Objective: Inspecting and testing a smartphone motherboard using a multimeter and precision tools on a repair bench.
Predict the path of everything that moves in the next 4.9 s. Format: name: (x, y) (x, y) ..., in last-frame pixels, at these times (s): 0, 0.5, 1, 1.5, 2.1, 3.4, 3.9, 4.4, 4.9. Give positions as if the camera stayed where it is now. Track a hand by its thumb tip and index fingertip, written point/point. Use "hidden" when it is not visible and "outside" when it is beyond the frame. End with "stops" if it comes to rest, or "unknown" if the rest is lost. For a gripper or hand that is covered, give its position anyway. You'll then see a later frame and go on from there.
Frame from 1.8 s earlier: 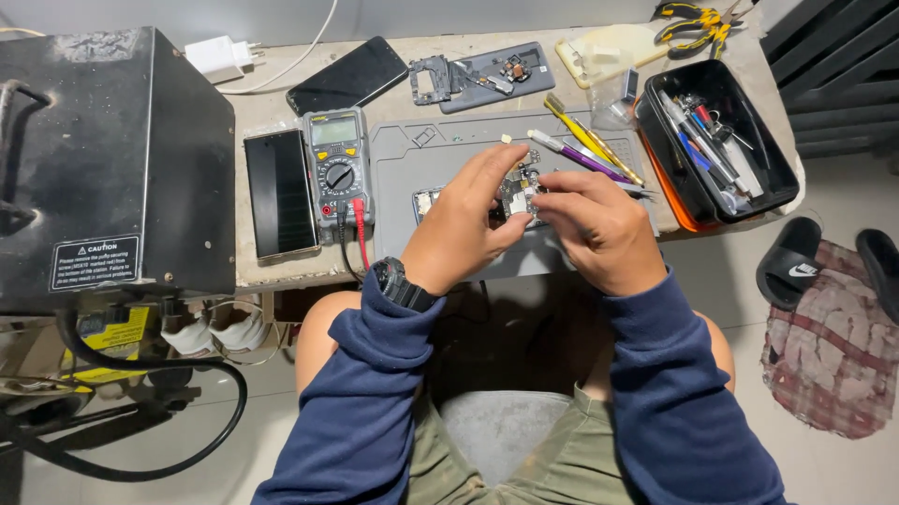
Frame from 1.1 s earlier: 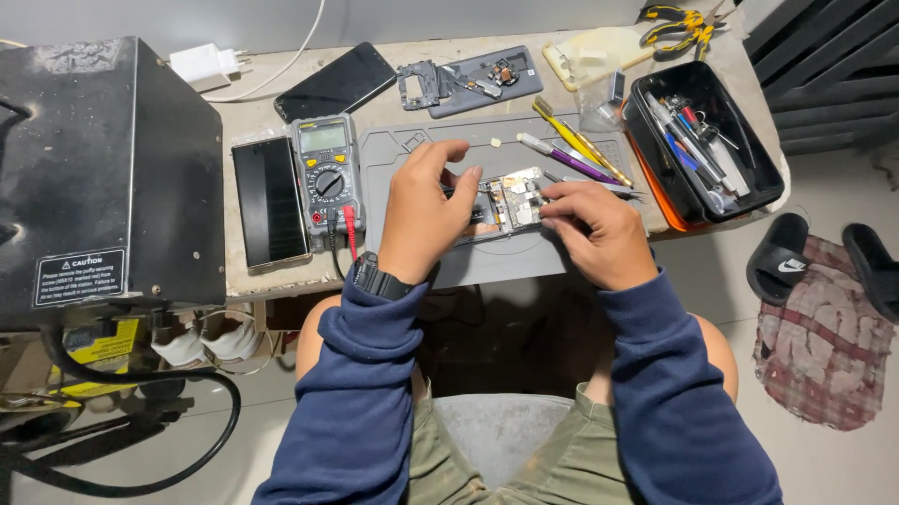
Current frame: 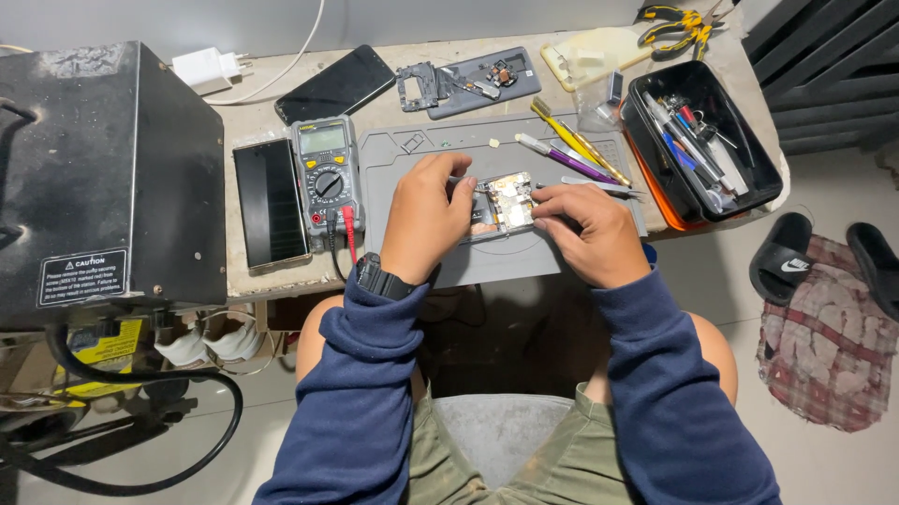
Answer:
left hand: (467, 177)/(466, 160) (469, 178)/(466, 161) (471, 180)/(466, 162) (472, 180)/(469, 163) (486, 203)/(503, 198) (468, 234)/(504, 199) (482, 236)/(506, 195) (490, 227)/(502, 195) (496, 225)/(501, 193)
right hand: (537, 215)/(532, 211) (535, 219)/(531, 215) (535, 219)/(530, 216) (541, 214)/(531, 209) (549, 209)/(517, 200) (504, 239)/(518, 200) (506, 230)/(518, 199) (522, 221)/(517, 197) (533, 219)/(518, 207)

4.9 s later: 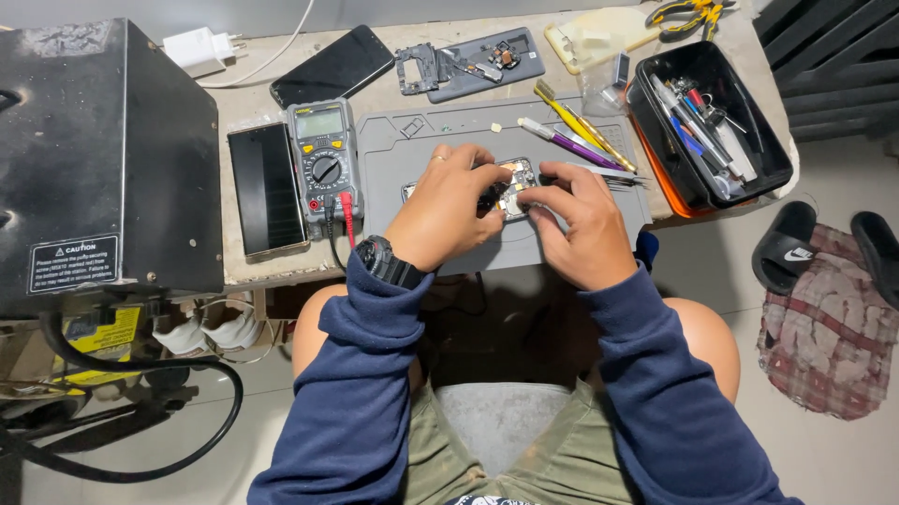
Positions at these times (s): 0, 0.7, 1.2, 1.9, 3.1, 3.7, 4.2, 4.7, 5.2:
right hand: (536, 207)/(521, 194) (570, 190)/(543, 184) (571, 191)/(538, 179) (567, 195)/(529, 179) (563, 189)/(525, 178) (568, 189)/(528, 175) (564, 188)/(523, 177) (562, 189)/(524, 174) (569, 187)/(533, 174)

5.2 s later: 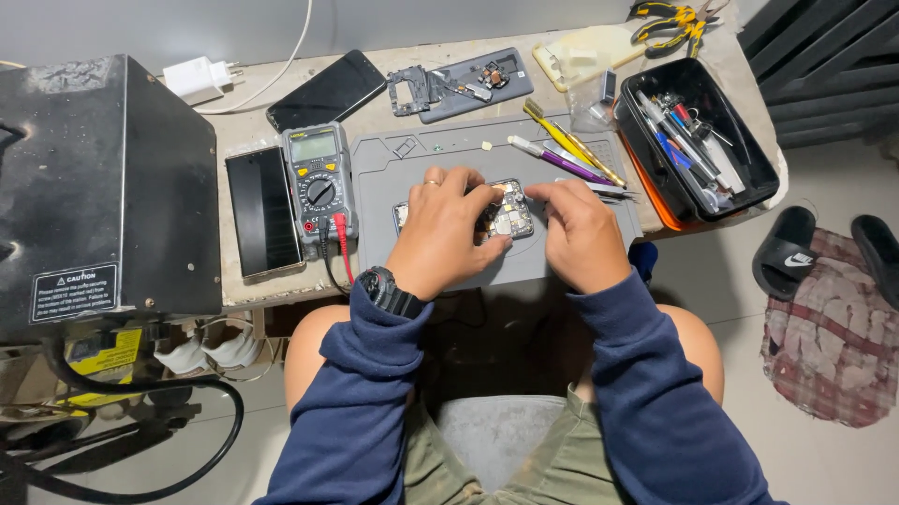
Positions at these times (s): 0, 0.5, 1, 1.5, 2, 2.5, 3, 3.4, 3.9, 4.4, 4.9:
gold precision screwdriver: (596, 160) (596, 160) (596, 160) (596, 160) (573, 136) (550, 113) (549, 151) (556, 131) (569, 120) (566, 115) (571, 113)
left hand: (501, 242)/(498, 202) (498, 243)/(496, 203) (495, 244)/(494, 212) (494, 220)/(493, 187) (403, 184)/(418, 158) (407, 181)/(420, 156) (401, 175)/(414, 148) (396, 176)/(407, 146) (412, 153)/(418, 139) (422, 145)/(426, 142) (432, 143)/(437, 137)
right hand: (560, 204)/(524, 192) (601, 181)/(580, 165) (633, 169)/(622, 151) (603, 146)/(593, 128) (595, 138)/(586, 132) (567, 144)/(555, 119) (547, 166)/(542, 145) (545, 160)/(547, 123) (549, 158)/(530, 153) (547, 150)/(528, 149) (552, 150)/(535, 149)

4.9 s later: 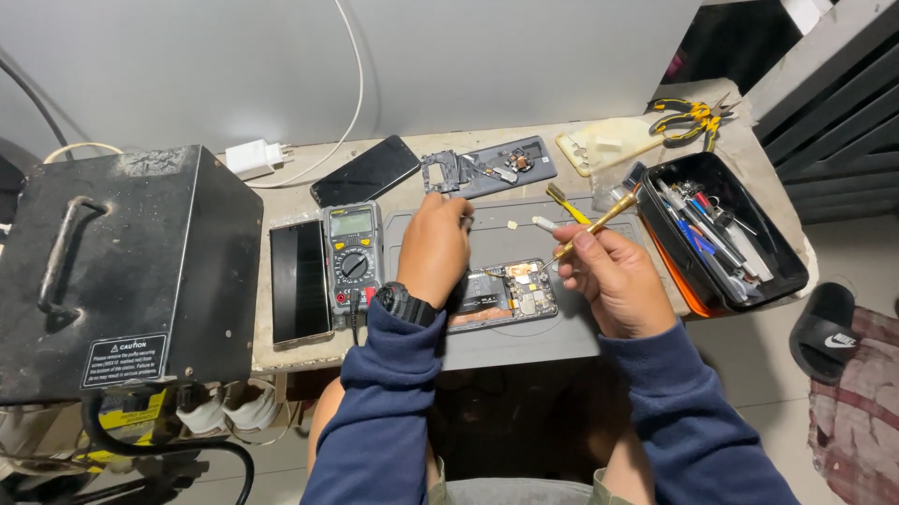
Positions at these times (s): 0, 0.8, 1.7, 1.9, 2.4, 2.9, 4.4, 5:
gold precision screwdriver: (600, 223) (701, 207) (588, 208) (596, 200) (607, 165) (633, 184) (631, 176) (630, 174)
left hand: (461, 220)/(466, 214) (454, 225)/(462, 218) (468, 247)/(475, 241) stops
right hand: (577, 234)/(561, 231) (667, 205)/(665, 193) (597, 228)/(599, 230) (603, 220)/(606, 223) (616, 188)/(615, 183) (612, 188)/(618, 180) (616, 180)/(615, 174) (616, 180)/(615, 176)

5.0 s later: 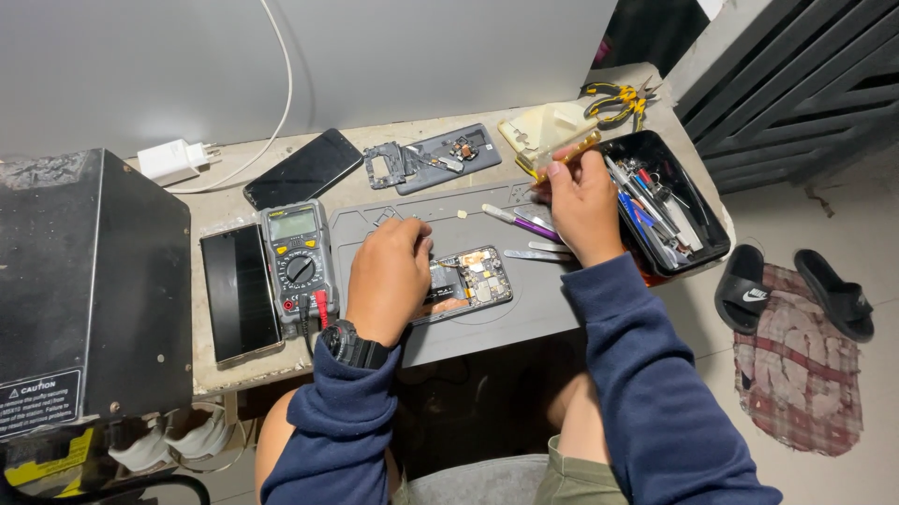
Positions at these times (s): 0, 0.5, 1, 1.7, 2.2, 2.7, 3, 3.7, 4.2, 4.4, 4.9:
gold precision screwdriver: (570, 154) (532, 170) (524, 172) (534, 158) (522, 262) (571, 235) (590, 233) (625, 231) (592, 237) (582, 238) (576, 237)
silver metal tweezers: (537, 255) (537, 255) (537, 255) (537, 255) (537, 255) (537, 255) (537, 255) (565, 265) (531, 259) stops
left hand: (424, 241)/(426, 233) (420, 240)/(423, 233) (410, 241)/(412, 234) (412, 244)/(414, 235) (507, 348)/(495, 304) (505, 334)/(487, 295) (514, 302)/(503, 295) (539, 261)/(545, 262) (532, 265)/(528, 260) stops
right hand: (557, 162)/(556, 158) (529, 180)/(528, 179) (524, 185)/(530, 180) (540, 174)/(548, 171) (530, 278)/(535, 270) (565, 247)/(567, 245) (581, 239)/(577, 244) (613, 230)/(606, 242) (578, 240)/(572, 258) (568, 242)/(562, 260) (564, 245)/(559, 258)

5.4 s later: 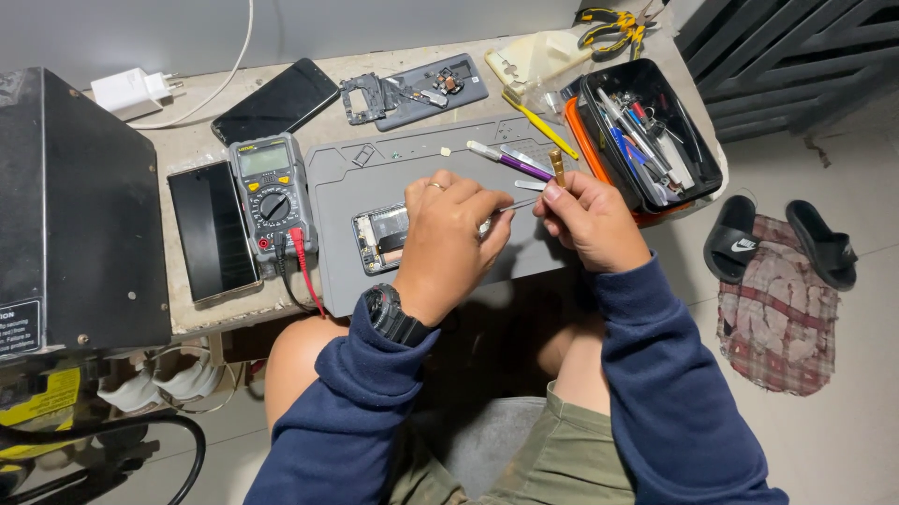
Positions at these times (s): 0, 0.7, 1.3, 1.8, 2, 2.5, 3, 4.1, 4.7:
gold precision screwdriver: (559, 177) (556, 176) (562, 175) (520, 168) (519, 169) (528, 168) (528, 170) (505, 184) (502, 187)
silver metal tweezers: (514, 206) (514, 207) (418, 223) (419, 232) stops
left hand: (508, 211)/(510, 206) (508, 210)/(509, 208) (430, 219)/(431, 214) (420, 236)/(420, 230) (419, 234)/(418, 230) (419, 231)/(419, 226) (422, 232)/(423, 227) stops
right hand: (543, 181)/(539, 199) (542, 183)/(540, 199) (558, 169)/(550, 162) (496, 183)/(506, 167) (494, 183)/(501, 170) (504, 182)/(510, 170) (508, 184)/(510, 171) (481, 197)/(486, 183) (481, 200)/(485, 185)

